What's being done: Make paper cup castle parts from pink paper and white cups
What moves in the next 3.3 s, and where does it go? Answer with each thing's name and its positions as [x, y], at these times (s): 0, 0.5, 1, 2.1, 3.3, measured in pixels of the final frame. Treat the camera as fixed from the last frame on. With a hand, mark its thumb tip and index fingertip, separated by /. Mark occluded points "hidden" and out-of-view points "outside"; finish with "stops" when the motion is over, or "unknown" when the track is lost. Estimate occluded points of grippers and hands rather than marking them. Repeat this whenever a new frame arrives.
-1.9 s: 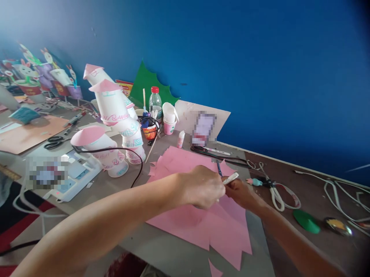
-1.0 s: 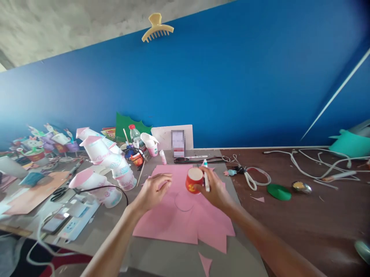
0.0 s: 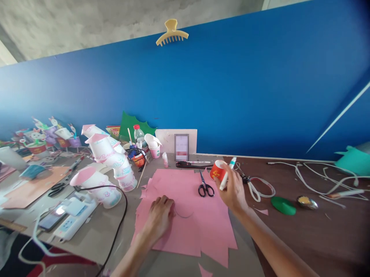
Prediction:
white and teal marker pen: [228, 174] [202, 193] [190, 197] [188, 201] [189, 198]
left hand: [170, 211]/[173, 210] [169, 202]/[173, 205] [164, 202]/[171, 196] [164, 193]/[167, 189] [168, 154]/[169, 159]
right hand: [216, 177]/[221, 164] [199, 199]/[193, 189] [191, 204]/[184, 193] [185, 205]/[181, 192] [184, 203]/[182, 189]

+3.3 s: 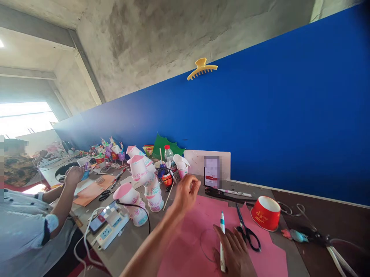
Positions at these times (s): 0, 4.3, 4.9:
white and teal marker pen: [223, 242] [255, 232] [249, 232]
right hand: [216, 246]/[213, 226] [239, 231]/[247, 213] [240, 233]/[242, 216]

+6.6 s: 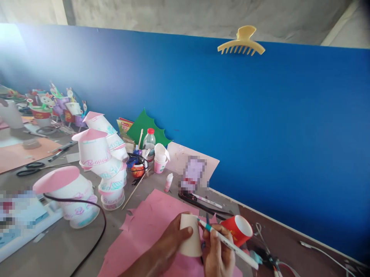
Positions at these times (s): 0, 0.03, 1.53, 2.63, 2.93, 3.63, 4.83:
left hand: [193, 229]/[194, 216] [193, 229]/[194, 216] [195, 235]/[192, 216] [195, 235]/[193, 215] [196, 235]/[192, 215] [196, 236]/[195, 215] [194, 233]/[196, 215]

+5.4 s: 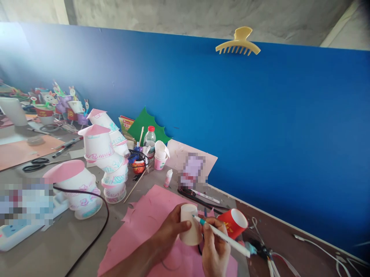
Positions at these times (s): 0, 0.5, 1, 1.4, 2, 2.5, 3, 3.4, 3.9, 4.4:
white and teal marker pen: [222, 235] [225, 233] [226, 230] [225, 233] [226, 231] [228, 229] [226, 230] stops
left hand: [191, 225]/[193, 207] [191, 224]/[192, 207] [191, 225]/[192, 207] [192, 225]/[193, 207] [192, 225]/[192, 207] [190, 220]/[195, 206] [195, 232]/[196, 210] stops
right hand: [207, 222]/[205, 224] [209, 220]/[207, 223] [213, 218]/[210, 222] [210, 221]/[207, 222] [211, 218]/[210, 222] [215, 217]/[216, 221] [213, 219]/[211, 221] [209, 218]/[208, 220] stops

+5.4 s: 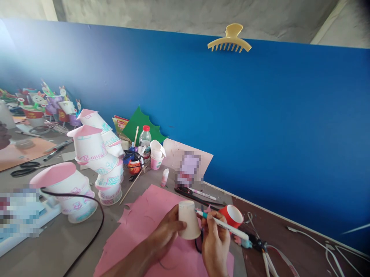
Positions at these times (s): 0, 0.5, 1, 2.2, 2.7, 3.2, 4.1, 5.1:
white and teal marker pen: [222, 224] [217, 231] [220, 229] [223, 227] [222, 232] [220, 229] [214, 232] [218, 230]
left hand: [188, 225]/[193, 205] [191, 227]/[193, 205] [190, 227]/[192, 205] [186, 228]/[192, 205] [187, 217]/[195, 208] [191, 225]/[192, 205] [193, 229]/[193, 206] [194, 229]/[193, 209]
right hand: [209, 214]/[208, 218] [204, 219]/[201, 220] [205, 217]/[203, 220] [210, 215]/[207, 219] [213, 220]/[208, 210] [210, 217]/[205, 213] [203, 221]/[200, 215] [208, 217]/[202, 215]

